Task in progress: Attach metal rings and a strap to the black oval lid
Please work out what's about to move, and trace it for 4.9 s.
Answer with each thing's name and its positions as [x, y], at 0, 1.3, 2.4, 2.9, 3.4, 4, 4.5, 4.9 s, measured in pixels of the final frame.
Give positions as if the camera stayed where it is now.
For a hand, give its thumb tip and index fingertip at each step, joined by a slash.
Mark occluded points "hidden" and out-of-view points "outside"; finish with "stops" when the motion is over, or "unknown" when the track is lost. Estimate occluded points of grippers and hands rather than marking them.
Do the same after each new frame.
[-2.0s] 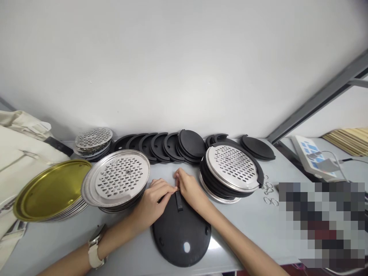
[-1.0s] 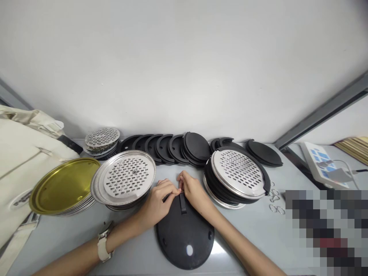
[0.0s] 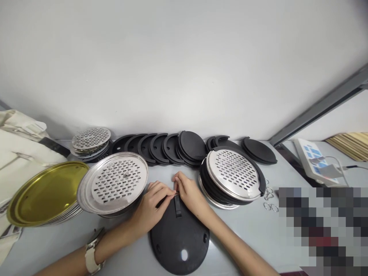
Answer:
black oval lid: [179, 233] [179, 236] [180, 235] [179, 235] [177, 254] [178, 258] [177, 251] [171, 249]
small metal ring: [176, 192] [177, 193] [177, 192] [176, 194] [183, 208] [187, 213] [191, 211] [193, 211]
left hand: [171, 194]/[174, 198] [170, 197]/[177, 199] [172, 194]/[177, 199] [171, 196]/[175, 201] [175, 206]/[180, 211] [180, 216]/[183, 206] [177, 249]/[185, 214] [166, 241]/[190, 227]
right hand: [178, 179]/[174, 185] [177, 179]/[175, 186] [177, 179]/[176, 185] [178, 179]/[173, 182] [192, 215]/[186, 211] [196, 218]/[190, 215] [198, 212]/[192, 209] [198, 214]/[195, 209]

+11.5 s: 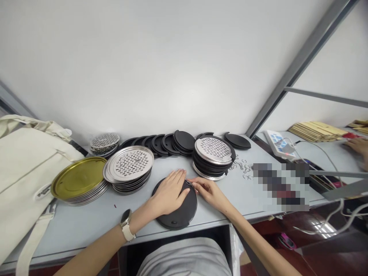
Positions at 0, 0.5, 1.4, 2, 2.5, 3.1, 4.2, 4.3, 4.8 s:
right hand: [193, 183]/[186, 182] [193, 184]/[186, 183] [193, 185]/[187, 184] [192, 186]/[189, 186] [193, 186]/[190, 186] [193, 188]/[193, 187] [191, 185]/[195, 192] [191, 183]/[195, 191] [189, 186]/[197, 194]

